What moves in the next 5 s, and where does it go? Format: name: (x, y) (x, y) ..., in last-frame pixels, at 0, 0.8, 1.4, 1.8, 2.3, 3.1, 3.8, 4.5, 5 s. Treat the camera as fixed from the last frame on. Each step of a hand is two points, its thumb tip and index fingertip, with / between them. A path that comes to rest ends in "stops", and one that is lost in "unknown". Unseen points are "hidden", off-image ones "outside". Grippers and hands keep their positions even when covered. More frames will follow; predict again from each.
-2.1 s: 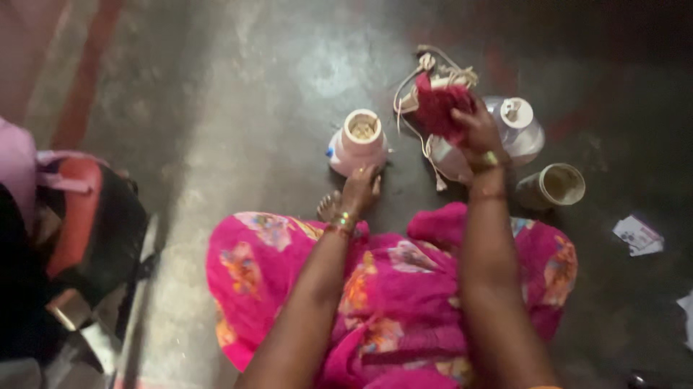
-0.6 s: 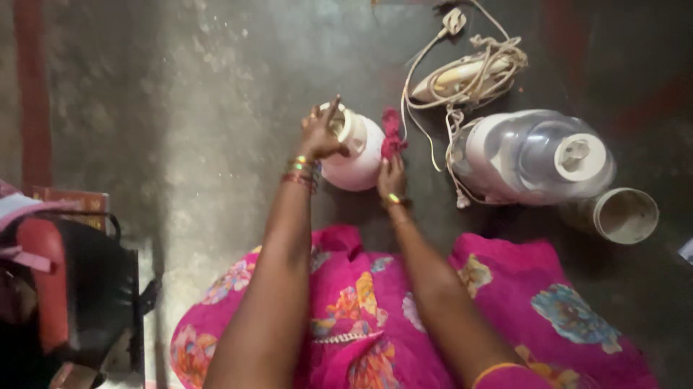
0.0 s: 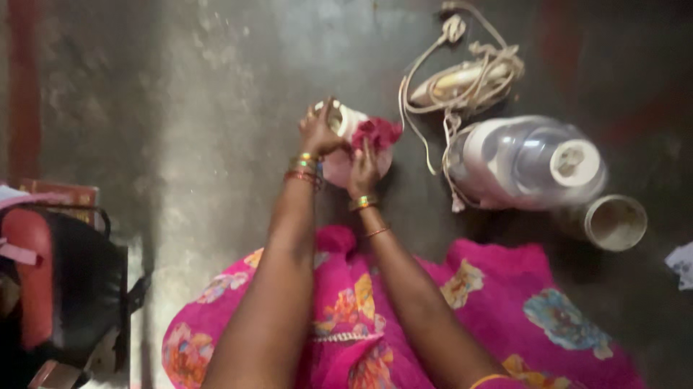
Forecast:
white mixer grinder base: (351, 146) (358, 144) (360, 131) (359, 132) (358, 122) (364, 122) (364, 129) stops
red cleaning cloth: (376, 134) (383, 129) (373, 120) (379, 126) (381, 125) (372, 104) (355, 101) (363, 104) (368, 104)
left hand: (350, 146)/(329, 95) (370, 156)/(349, 111) (376, 159)/(357, 110) (377, 157)/(357, 111) (373, 151)/(358, 104) (380, 148)/(361, 102) (377, 147)/(359, 106) stops
right hand: (365, 152)/(372, 141) (385, 126)/(386, 128) (373, 122)/(371, 122) (379, 125)/(375, 123) (381, 133)/(375, 130) (377, 110)/(376, 108) (365, 111)/(359, 105) (375, 117)/(366, 108) (376, 115)/(366, 110)

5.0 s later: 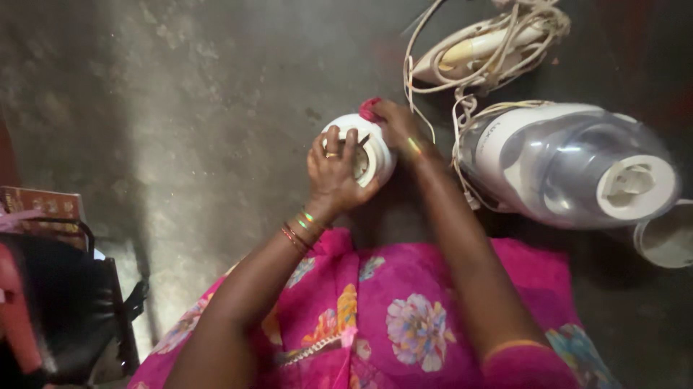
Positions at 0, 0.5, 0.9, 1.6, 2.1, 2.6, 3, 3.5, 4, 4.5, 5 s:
white mixer grinder base: (357, 152) (362, 162) (344, 162) (319, 164) (322, 161) (325, 161) (332, 178) (335, 173) (339, 180) (344, 188) (340, 186)
red cleaning cloth: (370, 110) (374, 112) (424, 164) (387, 144) (379, 154) (376, 160) (385, 150) (389, 154) (378, 177) (366, 176) (372, 154)
left hand: (377, 178)/(353, 133) (378, 184)/(363, 138) (327, 180)/(310, 126) (305, 192)/(268, 156) (308, 193)/(272, 160) (313, 198)/(278, 163) (332, 221)/(307, 194) (332, 220)/(309, 193) (338, 226)/(321, 199) (350, 239)/(343, 213) (349, 241)/(345, 214)
right hand: (380, 123)/(368, 117) (376, 116)/(370, 113) (444, 164)/(440, 146) (367, 158)/(374, 156) (366, 162)/(376, 156) (361, 167)/(370, 159) (373, 161)/(377, 153) (380, 171)/(388, 159) (372, 180)/(377, 169) (361, 175)/(361, 166) (371, 168)/(369, 155)

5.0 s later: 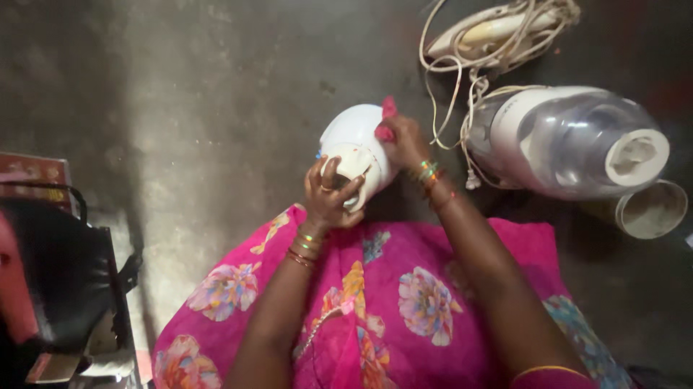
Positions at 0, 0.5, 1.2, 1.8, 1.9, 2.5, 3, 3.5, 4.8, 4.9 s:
red cleaning cloth: (387, 121) (396, 119) (399, 121) (394, 117) (393, 113) (362, 139) (380, 140) (370, 152) (395, 96) (401, 86)
left hand: (362, 206)/(362, 179) (359, 208)/(360, 180) (361, 211)/(361, 182) (362, 216)/(357, 191) (360, 213)/(354, 187) (374, 211)/(373, 184) (374, 215)/(374, 187) (374, 205)/(371, 177) (366, 211)/(365, 181) (365, 210)/(364, 180)
right hand: (384, 136)/(382, 122) (389, 125)/(392, 119) (389, 124)/(396, 117) (384, 115)/(391, 106) (387, 119)/(394, 117) (358, 157)/(353, 149) (378, 167)/(366, 154) (378, 164)/(377, 158) (387, 94)/(388, 90) (403, 78)/(403, 72)

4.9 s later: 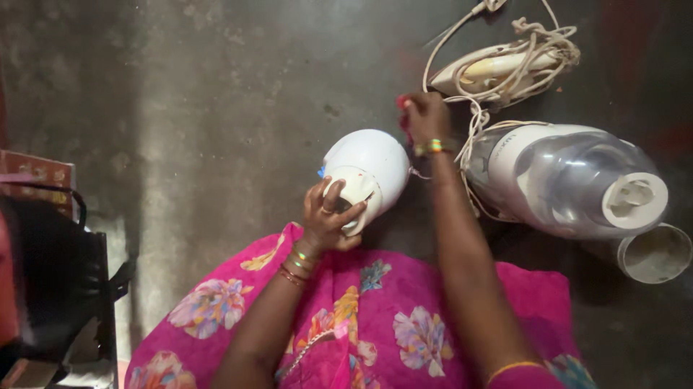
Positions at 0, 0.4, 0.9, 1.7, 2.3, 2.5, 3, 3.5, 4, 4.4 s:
white mixer grinder base: (364, 175) (364, 176) (359, 170) (357, 170) (360, 166) (356, 166) (339, 137) (338, 137) (345, 141) (370, 150)
red cleaning cloth: (405, 112) (358, 156) (367, 159) (361, 161) (369, 158) (368, 149) (386, 131) (378, 114) (382, 131) (370, 132)
left hand: (363, 233)/(365, 204) (369, 231)/(370, 202) (366, 227)/(364, 200) (366, 227)/(365, 198) (362, 220)/(360, 191) (363, 216)/(360, 187) (327, 170)/(295, 135) (339, 179)/(313, 144) (352, 185)/(331, 154) (373, 211)/(368, 184)
right hand: (408, 105)/(408, 99) (364, 177)/(354, 167) (360, 172)/(358, 165) (360, 174)/(356, 163) (365, 171)/(363, 167) (366, 156)/(365, 151) (376, 141)/(376, 134) (377, 113)/(379, 111) (384, 131)/(383, 128) (352, 144)/(352, 142)

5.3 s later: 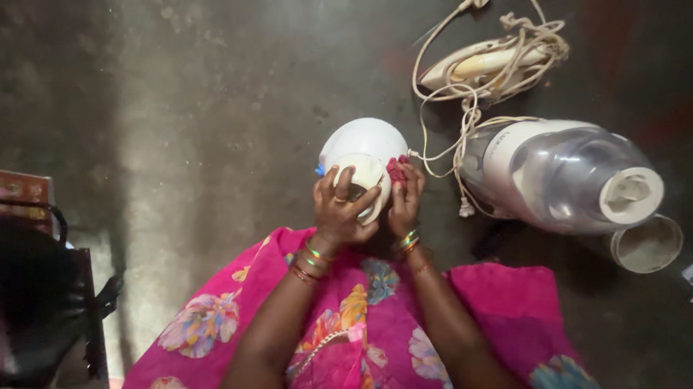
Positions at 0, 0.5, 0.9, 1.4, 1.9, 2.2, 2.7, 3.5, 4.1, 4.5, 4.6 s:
white mixer grinder base: (362, 165) (361, 182) (361, 183) (361, 187) (365, 169) (359, 162) (365, 161) (393, 157) (397, 151) stops
red cleaning cloth: (396, 170) (360, 136) (397, 141) (359, 138) (391, 172) (380, 141) (398, 129) (404, 169) (406, 157) (409, 159) (409, 163)
left hand: (375, 216)/(378, 189) (372, 246)/(373, 227) (372, 237)/(373, 218) (375, 244)/(376, 230) (378, 216)/(374, 186) (383, 198)/(360, 150) (395, 170)/(383, 119) (407, 163)/(401, 123) stops
right hand: (398, 180)/(397, 162) (367, 139)/(358, 135) (404, 144)/(398, 138) (364, 136)/(362, 135) (391, 182)/(381, 171) (390, 147)/(385, 142) (407, 134)/(402, 126) (398, 177)/(406, 162) (396, 173)/(404, 163) (398, 172)/(405, 160) (392, 184)/(400, 167)

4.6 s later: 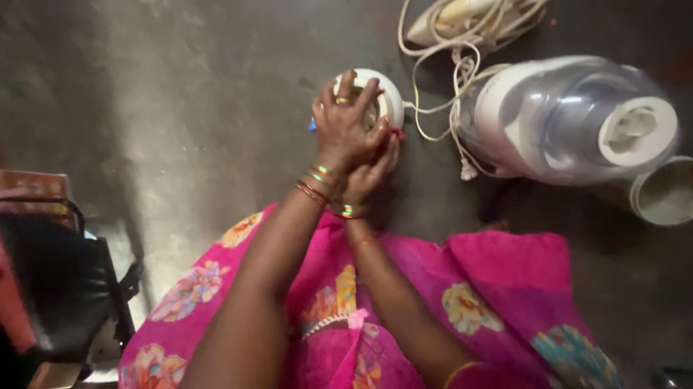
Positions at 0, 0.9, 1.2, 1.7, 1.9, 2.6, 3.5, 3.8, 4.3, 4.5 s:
white mixer grinder base: (361, 109) (365, 114) (358, 125) (364, 178) stops
red cleaning cloth: (396, 134) (409, 117) (399, 145) (438, 188) (466, 188) (484, 173) (523, 377) (576, 227) (650, 384) outside
white mixer power cord: (432, 110) (432, 110) (432, 110) (432, 110) (426, 131) (437, 118) (491, 342) (382, 201) (498, 307) outside
left hand: (385, 123)/(374, 84) (390, 126)/(376, 85) (390, 123)/(376, 84) (401, 156)/(399, 126) (441, 154)/(436, 134) (434, 115)/(445, 109) (504, 267)/(468, 262) (238, 134)/(272, 164) (428, 256)/(424, 220) (473, 330)/(451, 293)
right hand: (380, 157)/(389, 140) (404, 132)/(406, 117) (376, 138)/(384, 122) (467, 174)/(449, 161) (495, 178)/(480, 160) (515, 132)/(483, 130) outside/(650, 324) (576, 227)/(597, 178) outside/(665, 308) outside/(528, 337)

